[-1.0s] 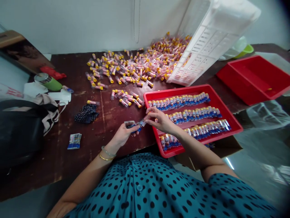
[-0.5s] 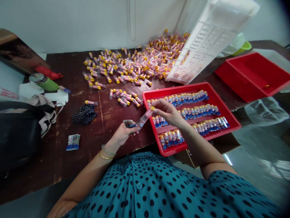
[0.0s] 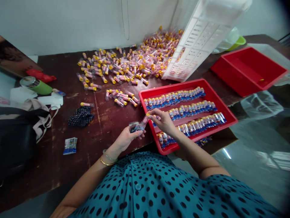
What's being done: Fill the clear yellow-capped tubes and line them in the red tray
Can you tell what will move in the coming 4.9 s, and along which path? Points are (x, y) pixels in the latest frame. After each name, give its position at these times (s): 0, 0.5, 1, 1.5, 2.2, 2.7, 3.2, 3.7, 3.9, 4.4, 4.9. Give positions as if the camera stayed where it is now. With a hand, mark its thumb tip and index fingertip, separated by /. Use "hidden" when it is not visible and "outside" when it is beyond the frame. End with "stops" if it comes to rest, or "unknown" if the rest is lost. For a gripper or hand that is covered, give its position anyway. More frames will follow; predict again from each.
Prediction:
stack of blue label sleeves: (135, 127) (136, 126) (137, 125) (128, 128) (123, 130) (108, 129) (104, 128) (111, 127) (111, 130) (115, 131) (121, 130)
clear yellow-capped tube: (145, 121) (143, 127) (144, 125) hidden hidden hidden hidden hidden hidden hidden hidden
clear yellow-capped tube: hidden hidden hidden hidden hidden hidden (126, 103) (122, 118) (123, 118) (127, 120) (138, 113)
left hand: (144, 130)/(144, 128) (144, 126)/(145, 126) (145, 125)/(145, 124) (135, 125)/(136, 124) (130, 128)/(131, 129) (116, 125)/(116, 126) (110, 124)/(110, 124) (119, 126)/(119, 125) (121, 129)/(118, 130) (126, 134)/(122, 133) (132, 133)/(128, 132)
right hand: (148, 117)/(147, 116) (144, 128)/(144, 123) (145, 126)/(145, 124) unknown

